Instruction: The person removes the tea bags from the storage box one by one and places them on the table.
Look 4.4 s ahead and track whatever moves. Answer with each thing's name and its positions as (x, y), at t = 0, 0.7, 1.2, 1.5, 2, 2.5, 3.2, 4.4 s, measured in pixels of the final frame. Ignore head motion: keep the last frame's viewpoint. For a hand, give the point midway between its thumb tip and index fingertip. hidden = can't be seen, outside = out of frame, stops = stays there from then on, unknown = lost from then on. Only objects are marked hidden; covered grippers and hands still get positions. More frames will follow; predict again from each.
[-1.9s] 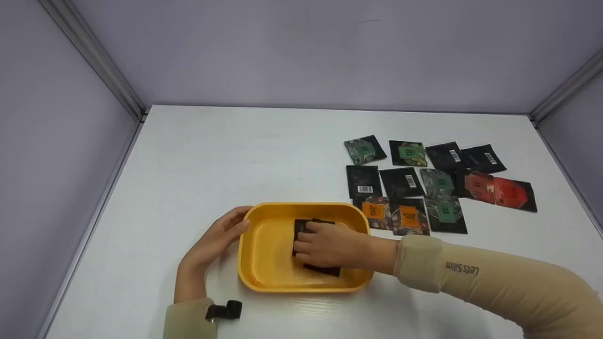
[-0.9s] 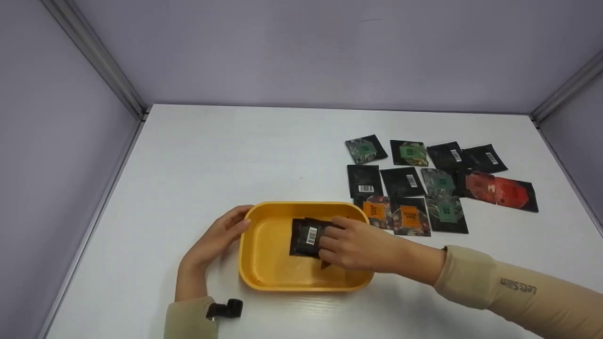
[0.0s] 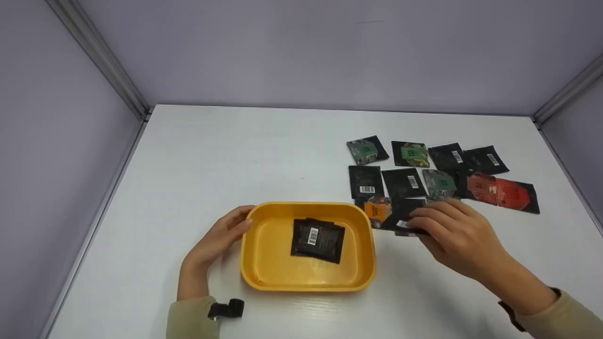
red and black tea bag: (401, 217) (478, 200) (489, 212) (486, 216) (484, 218) stops
right hand: (410, 223) (474, 197) (497, 192) (495, 193) (492, 204) (490, 207) (466, 202) (355, 246)

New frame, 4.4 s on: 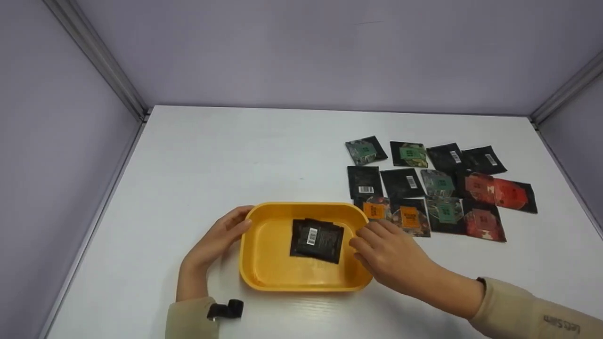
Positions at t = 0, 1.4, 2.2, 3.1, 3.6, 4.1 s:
black tea bag with barcode: (320, 241) (305, 238) (304, 239) (313, 249) (348, 241) (404, 228)
right hand: (354, 246) (310, 239) (315, 248) (317, 238) (350, 238) (405, 224)

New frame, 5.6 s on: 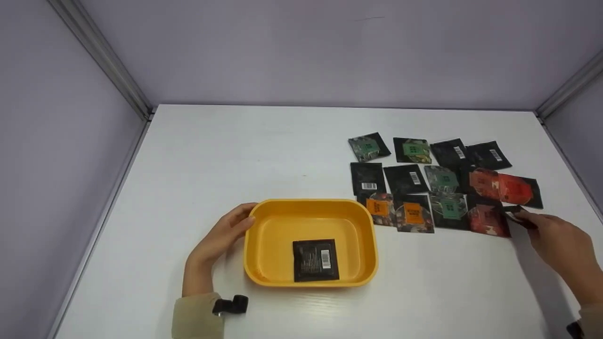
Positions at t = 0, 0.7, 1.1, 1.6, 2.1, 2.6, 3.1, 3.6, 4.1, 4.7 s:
black tea bag with barcode: (316, 260) (316, 260) (316, 260) (316, 260) (316, 260) (316, 260) (316, 260) (316, 276) (316, 275) (310, 247)
right hand: (522, 220) (508, 230) (487, 223) (438, 221) (384, 234) (340, 246) (304, 260) (293, 266) (292, 266) (293, 253)

